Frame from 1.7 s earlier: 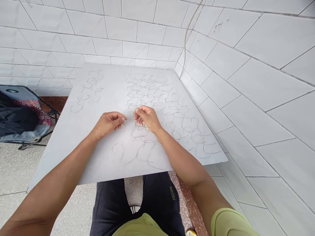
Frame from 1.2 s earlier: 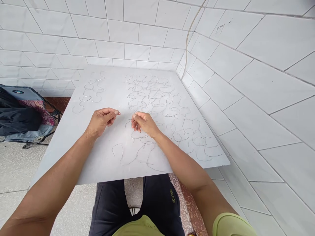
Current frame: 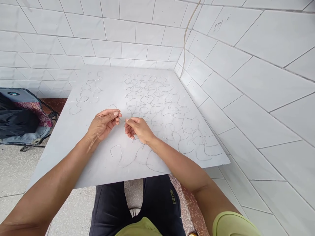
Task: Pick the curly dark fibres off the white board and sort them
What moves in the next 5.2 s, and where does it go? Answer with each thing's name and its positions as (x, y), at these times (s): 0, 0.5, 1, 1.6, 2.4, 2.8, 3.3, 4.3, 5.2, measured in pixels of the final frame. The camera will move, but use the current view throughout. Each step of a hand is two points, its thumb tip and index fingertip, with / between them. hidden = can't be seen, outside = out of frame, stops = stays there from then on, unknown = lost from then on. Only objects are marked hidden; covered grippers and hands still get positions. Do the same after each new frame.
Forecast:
curly dark fibre: (116, 110) (116, 109) (124, 119) (126, 119) (128, 119) (129, 121) (131, 125) (131, 126) (130, 119)
small tangle of curly dark fibres: (127, 126) (128, 124) (129, 125) (130, 123) (131, 123) (132, 124) (133, 124) (133, 123) (132, 117)
left hand: (118, 114)/(119, 113) (120, 114)/(120, 114) (120, 119)/(122, 120) (125, 122)/(128, 123) (126, 124)/(129, 126) (127, 125)/(130, 127) (130, 127)/(131, 130) (130, 128)/(130, 130) (129, 125)/(128, 129)
right hand: (125, 119)/(126, 127) (127, 120)/(126, 125) (130, 124)/(127, 127) (130, 115)/(127, 119) (130, 117)/(131, 122) (132, 118)/(132, 124) (134, 120)/(133, 123) (134, 118)/(135, 119) (133, 112)/(132, 115)

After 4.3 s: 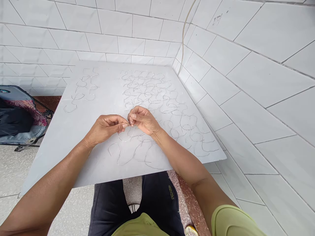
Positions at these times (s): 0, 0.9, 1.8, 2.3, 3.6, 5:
curly dark fibre: (128, 123) (127, 117) (127, 120) (125, 119) (126, 110) (130, 106)
small tangle of curly dark fibres: (130, 121) (130, 114) hidden hidden (133, 110) (135, 106)
left hand: (128, 125)/(128, 128) (126, 122)/(125, 127) (124, 127)/(124, 130) (125, 123)/(124, 128) (124, 114)/(123, 121) (120, 110)/(121, 110)
right hand: (132, 115)/(133, 117) (130, 110)/(130, 112) (134, 117)/(136, 123) (130, 115)/(123, 105) (135, 110)/(129, 108) (139, 106)/(132, 105)

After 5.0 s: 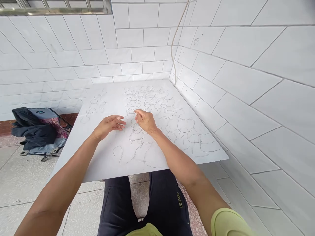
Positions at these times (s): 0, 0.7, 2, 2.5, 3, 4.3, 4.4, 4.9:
curly dark fibre: (130, 115) (132, 113) (125, 118) (126, 118) (106, 110) (96, 123) stops
small tangle of curly dark fibres: (135, 115) (137, 118) (131, 124) (134, 123) (132, 124) (135, 123) stops
left hand: (121, 117)/(124, 119) (129, 115)/(128, 125) (123, 114)/(124, 118) (126, 117)/(126, 121) (108, 114)/(108, 118) (127, 129)/(127, 125) (128, 128)/(129, 127) (124, 127)/(126, 127)
right hand: (138, 114)/(132, 114) (136, 114)/(137, 116) (130, 121)/(131, 125) (131, 120)/(132, 123) (131, 120)/(131, 123) (137, 116)/(136, 120) (137, 116)/(137, 120) (135, 118)/(135, 122)

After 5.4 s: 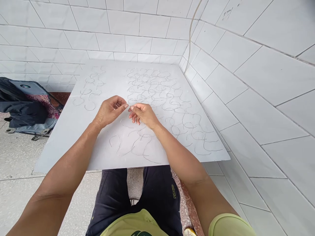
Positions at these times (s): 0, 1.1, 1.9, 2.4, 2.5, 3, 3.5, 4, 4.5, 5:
left hand: (129, 105)/(126, 107) (127, 105)/(127, 108) (125, 114)/(124, 116) (124, 103)/(125, 106) (119, 95)/(120, 97) (128, 105)/(127, 105) (129, 103)/(129, 104) (128, 105)/(127, 105) (128, 102)/(135, 107) (135, 110)/(133, 112)
right hand: (129, 106)/(129, 112) (134, 99)/(133, 108) (130, 106)/(130, 114) (133, 107)/(133, 110) (135, 106)/(134, 108) (137, 103)/(135, 105) (123, 113)/(123, 113) (133, 99)/(137, 113) (138, 97)/(131, 103) (136, 98)/(131, 103)

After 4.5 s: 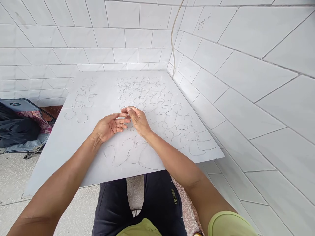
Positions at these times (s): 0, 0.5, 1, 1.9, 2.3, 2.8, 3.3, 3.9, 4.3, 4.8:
left hand: (119, 112)/(127, 116) (126, 119)/(125, 121) (126, 120)/(124, 123) (122, 113)/(125, 122) (123, 114)/(122, 124) (123, 115)/(120, 123) (124, 119)/(120, 125) (125, 119)/(120, 126) (123, 118)/(118, 123) (126, 116)/(121, 123)
right hand: (128, 107)/(122, 113) (126, 108)/(122, 113) (126, 112)/(125, 116) (123, 116)/(126, 119) (122, 118)/(124, 121) (122, 117)/(122, 118) (124, 118)/(125, 120) (126, 115)/(127, 118) (127, 110)/(128, 111) (127, 109)/(126, 113)

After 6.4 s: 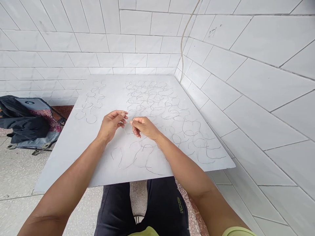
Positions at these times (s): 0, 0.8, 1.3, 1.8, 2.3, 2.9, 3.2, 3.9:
small tangle of curly dark fibres: (129, 121) (126, 122) (130, 120) (130, 119) (127, 124) (128, 127) stops
left hand: (126, 114)/(127, 115) (127, 117)/(129, 114) (127, 121)/(132, 121) (130, 118)/(129, 118) (129, 120)/(129, 126) (131, 122)/(131, 124) (130, 122)/(126, 130) (125, 118)/(123, 125)
right hand: (129, 123)/(135, 130) (130, 126)/(128, 131) (132, 120)/(131, 124) (134, 119)/(131, 123) (131, 128)/(128, 133) (127, 131)/(126, 134) (128, 136)/(128, 140) (130, 133)/(129, 136)

